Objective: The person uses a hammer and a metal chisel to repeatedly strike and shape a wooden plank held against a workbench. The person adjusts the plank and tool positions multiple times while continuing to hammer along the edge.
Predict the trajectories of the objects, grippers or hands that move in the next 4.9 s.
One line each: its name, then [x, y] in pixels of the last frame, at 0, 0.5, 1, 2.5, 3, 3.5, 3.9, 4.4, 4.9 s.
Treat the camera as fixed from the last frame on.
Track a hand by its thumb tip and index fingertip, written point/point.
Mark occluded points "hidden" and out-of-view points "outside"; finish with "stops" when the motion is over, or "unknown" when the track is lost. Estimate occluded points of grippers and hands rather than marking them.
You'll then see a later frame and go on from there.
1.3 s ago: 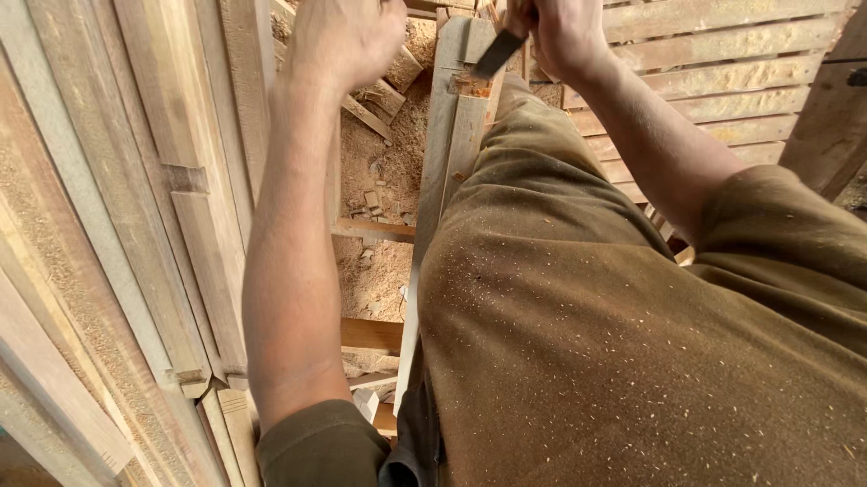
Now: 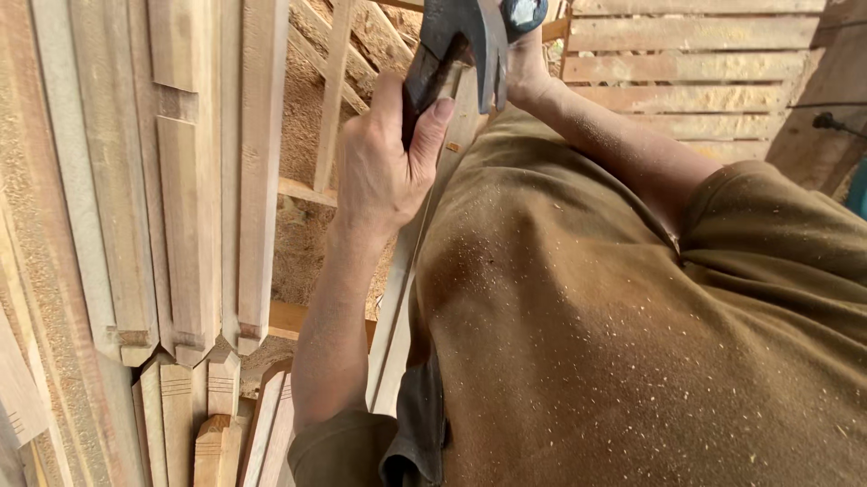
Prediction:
claw hammer with dark handle: [425, 84] [437, 101] [394, 96] [375, 165] [327, 182] [241, 148] [267, 109] [319, 101] [288, 92]
metal chisel with blue-black handle: [523, 27] hidden hidden [450, 59] [413, 49] [412, 55] [412, 60] [412, 55] [418, 61]
left hand: [432, 108]/[418, 108] [455, 101]/[422, 107] [404, 113]/[399, 122] [385, 165]/[392, 170] [351, 181]/[342, 186] [270, 140]/[262, 151] [290, 95]/[283, 98] [317, 100]/[310, 87] [312, 95]/[311, 88]
right hand: [482, 38]/[477, 29] [460, 58]/[452, 39] [483, 24]/[482, 3] [441, 75]/[450, 75] [357, 53]/[371, 61] unknown

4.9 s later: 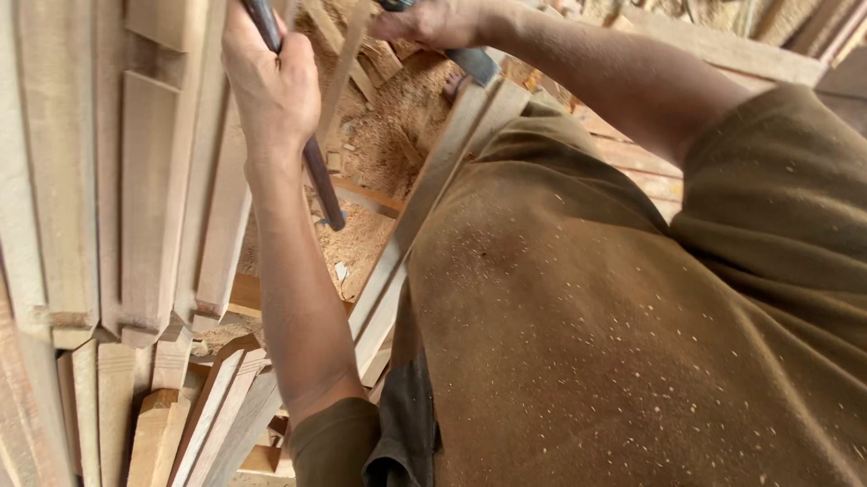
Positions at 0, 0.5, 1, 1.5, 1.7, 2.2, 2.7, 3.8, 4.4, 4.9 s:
claw hammer with dark handle: [275, 43] [291, 46] [310, 53] [328, 48] [313, 51] [269, 68] [294, 81] [313, 93] [287, 81] [308, 54]
metal chisel with blue-black handle: [433, 28] [426, 23] [431, 23] [444, 23] [445, 17] [432, 26] [423, 31] [421, 25] [441, 9] [444, 17]
left hand: [305, 52]/[304, 42] [305, 50]/[304, 42] [310, 62]/[308, 41] [318, 48]/[315, 32] [323, 61]/[321, 50] [295, 71]/[283, 61] [305, 85]/[299, 80] [326, 101]/[321, 92] [311, 70]/[300, 66] [323, 56]/[317, 46]
right hand: [370, 37]/[377, 14] [365, 36]/[376, 10] [368, 36]/[375, 10] [385, 29]/[391, 21] [398, 27]/[403, 12] [366, 37]/[385, 23] [372, 49]/[369, 21] [378, 44]/[390, 30] [377, 15]/[396, 6] [386, 25]/outside

